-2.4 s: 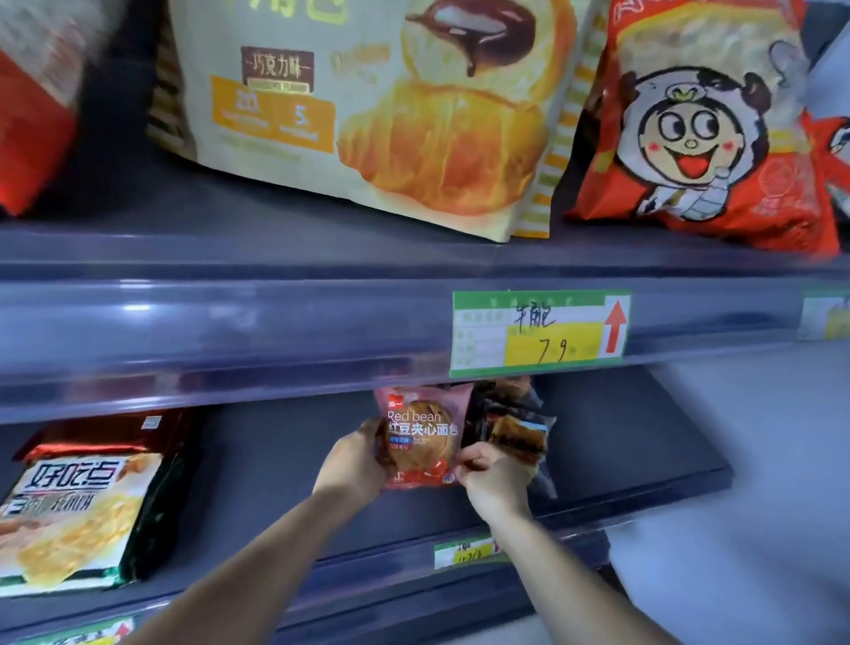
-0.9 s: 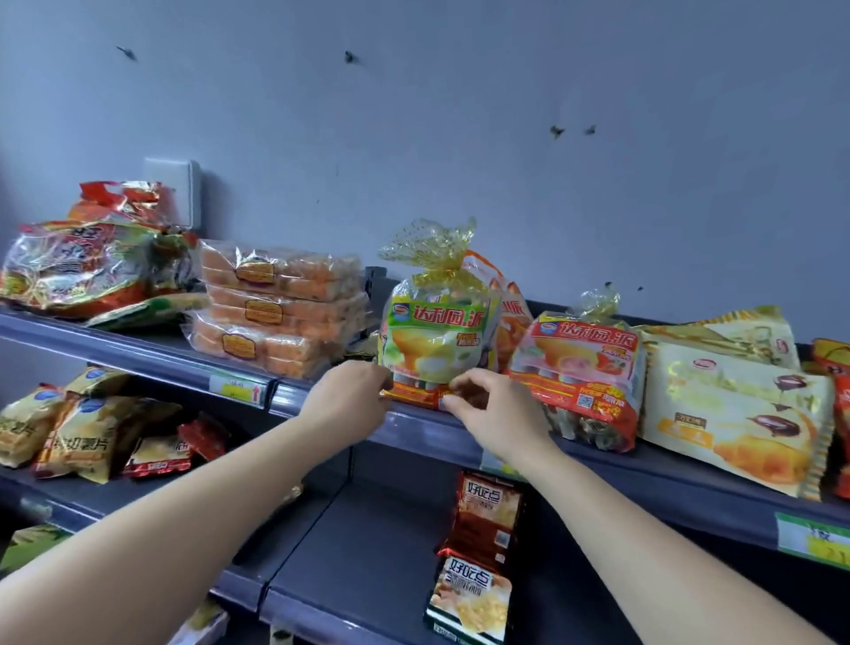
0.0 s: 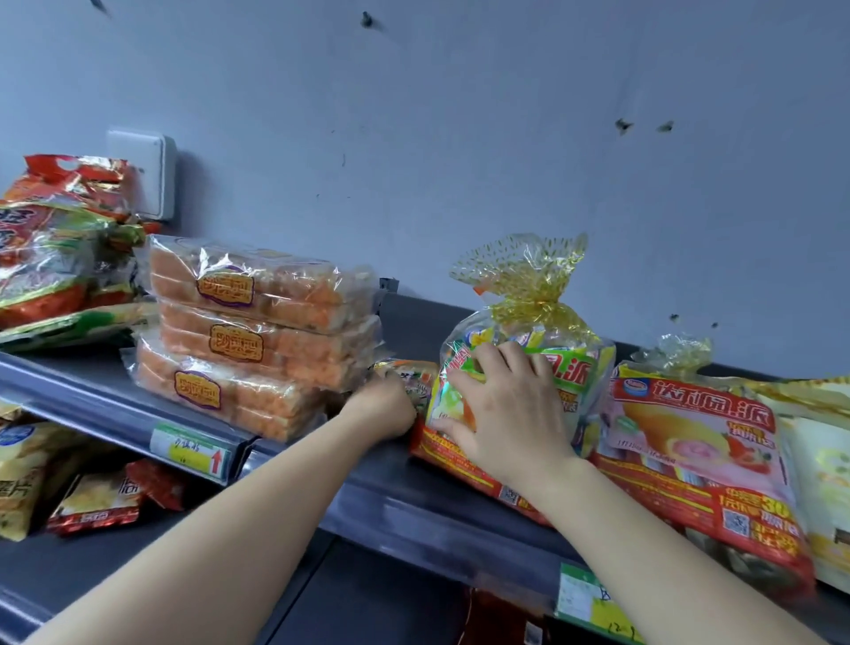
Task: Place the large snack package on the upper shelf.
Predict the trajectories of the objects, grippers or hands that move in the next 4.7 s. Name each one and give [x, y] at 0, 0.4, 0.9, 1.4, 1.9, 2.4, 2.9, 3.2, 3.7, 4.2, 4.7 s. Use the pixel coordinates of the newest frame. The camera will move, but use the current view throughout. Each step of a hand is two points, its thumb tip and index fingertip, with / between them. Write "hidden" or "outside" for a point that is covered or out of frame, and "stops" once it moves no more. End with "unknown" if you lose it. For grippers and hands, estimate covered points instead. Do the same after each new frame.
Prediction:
Want Want rice cracker pack: [409, 382] [409, 379] [423, 355] [461, 232] [400, 236] [163, 504] [167, 644] [221, 600] [263, 588] [240, 582] [252, 573]
left hand: [409, 400]/[386, 380] [426, 385]/[399, 384] [447, 369]/[424, 362] [447, 287]/[431, 217] [366, 303]/[312, 208] [2, 613]/outside outside/[57, 628] outside/[135, 599] [162, 635]/[189, 584] [212, 554]/[225, 544] [289, 485]/[291, 483]
right hand: [437, 427]/[464, 389] [437, 408]/[459, 383] [445, 406]/[459, 384] [451, 398]/[466, 372] [402, 335]/[429, 289] [181, 633]/outside outside [202, 628]/outside outside/[246, 620] [232, 571]/[234, 561] [312, 531]/[312, 524]

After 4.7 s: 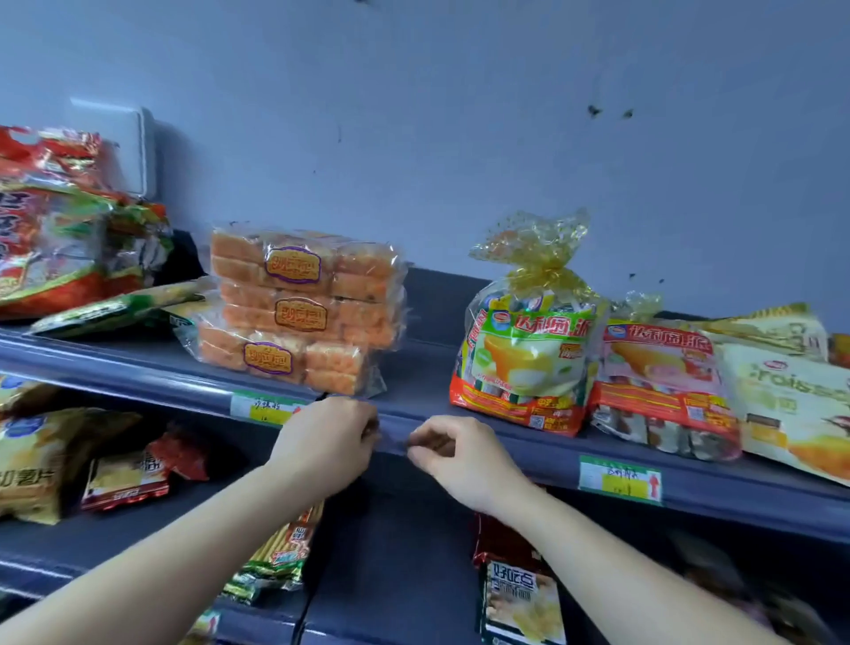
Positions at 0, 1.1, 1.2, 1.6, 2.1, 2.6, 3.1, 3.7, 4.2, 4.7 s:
green pie bag with gold top: [529, 352] [485, 336] [468, 333] [453, 324] [432, 311] stops
pink strawberry pie bag with gold top: [661, 386] [606, 375] [585, 363] [565, 342] [541, 347] [515, 347] [546, 348] [524, 350] stops
orange pie bag with handle: hidden [552, 294] [552, 294] [552, 294] [551, 320] [559, 308] [616, 314] [613, 331] hidden hidden
left hand: [378, 422]/[374, 423] [483, 371]/[522, 301] [479, 351]/[511, 289] [552, 310]/[504, 272] [583, 313]/[564, 291] [579, 322]/[529, 303] [640, 364]/[522, 318] [413, 403]/[390, 388] [72, 434]/[48, 427] [4, 363]/outside
right hand: [408, 451]/[405, 448] [628, 347]/[650, 357] [624, 338]/[650, 341] [586, 348]/[591, 315] [581, 343]/[587, 344] [550, 346]/[559, 331] [619, 309]/[608, 309] [486, 346]/[480, 345] [199, 387]/[204, 376] [107, 298]/[155, 311]

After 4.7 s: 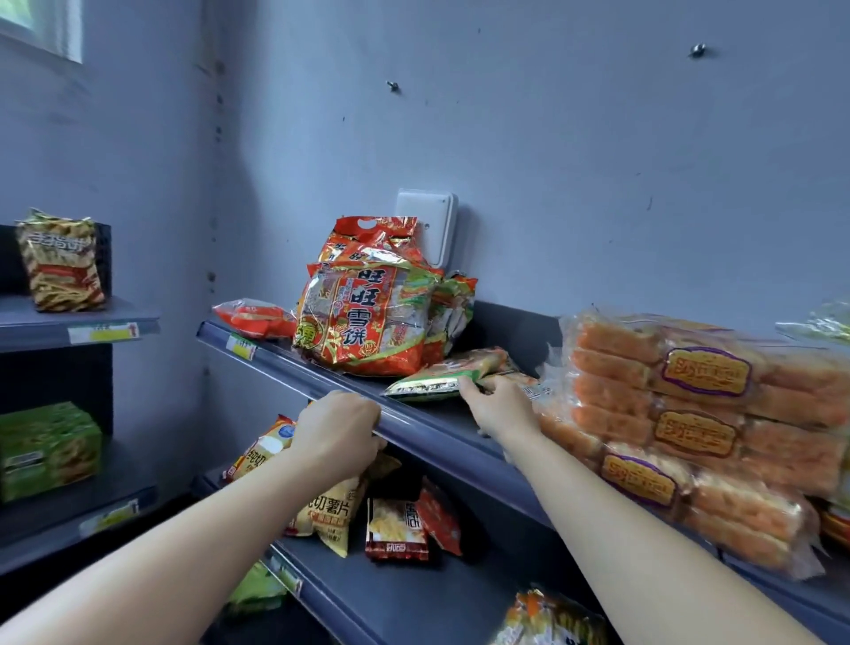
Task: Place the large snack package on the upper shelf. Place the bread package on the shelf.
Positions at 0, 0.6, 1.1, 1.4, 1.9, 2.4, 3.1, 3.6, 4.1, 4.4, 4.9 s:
Want Want rice cracker pack: [449, 375] [467, 357] [439, 441] [484, 606] outside outside [568, 639] stops
green and white biscuit pack: [509, 396] [509, 396] [509, 396] [509, 396] [509, 396] [509, 396] [509, 396] [483, 384] [464, 382] [465, 372] [481, 378]
left hand: [386, 428]/[372, 422] [372, 379]/[376, 377] [411, 444]/[397, 423] [453, 624]/[442, 566] outside/[514, 620] outside/[524, 635] [421, 447]/[416, 441] [459, 391]/[460, 377] [458, 341]/[455, 326] [458, 357]/[461, 368] [453, 362]/[442, 360]
right hand: [459, 374]/[482, 387] [474, 387]/[490, 370] [467, 533]/[472, 490] outside outside outside/[615, 634] [426, 495]/[432, 492] [494, 392]/[503, 376] [503, 394]/[484, 393] [507, 363]/[495, 371] [515, 383]/[536, 364]

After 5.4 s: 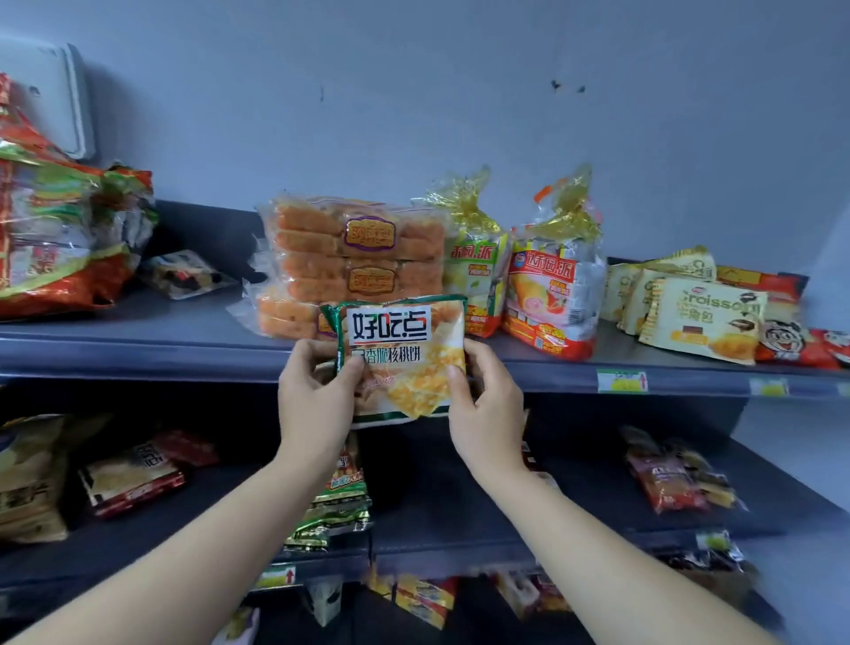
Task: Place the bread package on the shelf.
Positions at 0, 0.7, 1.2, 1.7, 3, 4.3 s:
green and white biscuit pack: [398, 359] [571, 489] [546, 474] [537, 484] hidden hidden
red and white biscuit pack: [130, 479] [130, 479] [130, 479] [130, 479] [130, 479] [107, 479]
left hand: [360, 355]/[347, 357] [567, 527]/[549, 472] [541, 486]/[528, 479] [523, 514]/[509, 523] [79, 591]/[65, 588] [33, 533]/[33, 532]
right hand: [452, 365]/[452, 342] [616, 489]/[612, 487] [575, 488]/[570, 465] [565, 492]/[556, 473] [228, 513]/[227, 495] [151, 473]/[153, 472]

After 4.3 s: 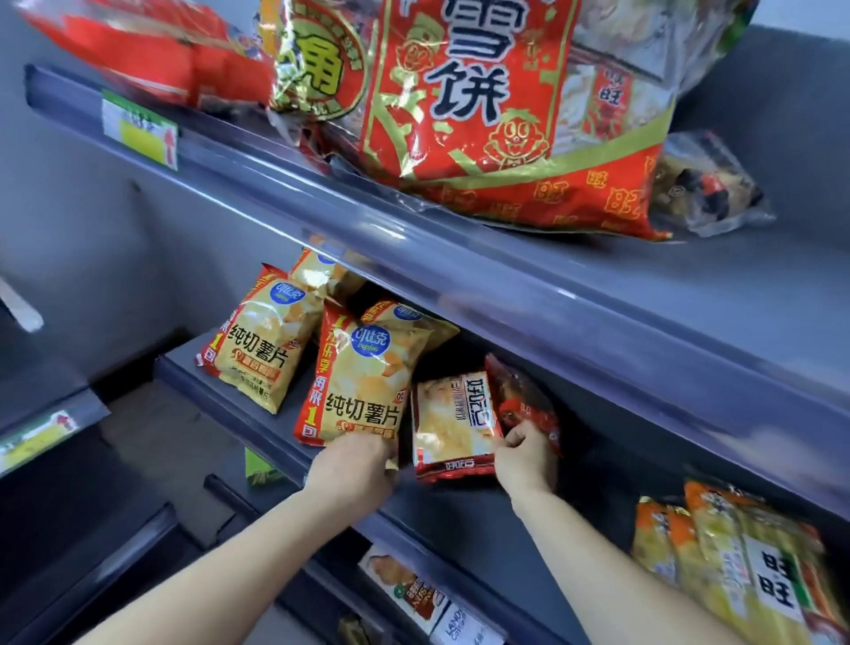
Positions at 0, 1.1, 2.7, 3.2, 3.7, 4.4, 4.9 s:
red and white biscuit pack: [456, 424] outside outside outside stops
pink red bean bread packet: [523, 399] [523, 399] [523, 399] [523, 399] [523, 399] [523, 399] [485, 450]
left hand: [394, 467]/[391, 457] outside outside outside outside [467, 521]/[451, 526] [487, 439]/[478, 431]
right hand: [497, 441]/[505, 448] outside outside outside outside [573, 482]/[582, 463] unknown

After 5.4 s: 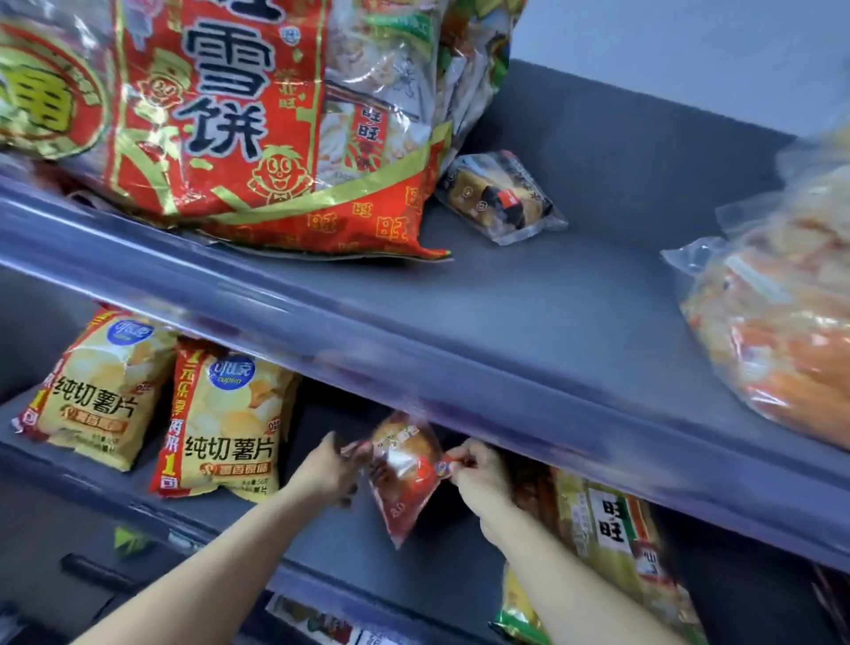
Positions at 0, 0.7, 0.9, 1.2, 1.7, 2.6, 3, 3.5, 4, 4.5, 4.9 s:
pink red bean bread packet: [405, 472] [676, 633] outside outside outside outside outside outside outside outside hidden
left hand: [371, 444]/[352, 452] [613, 568]/[630, 591] outside outside outside outside outside outside outside outside outside
right hand: [443, 463]/[439, 453] outside outside outside outside outside outside outside outside outside outside

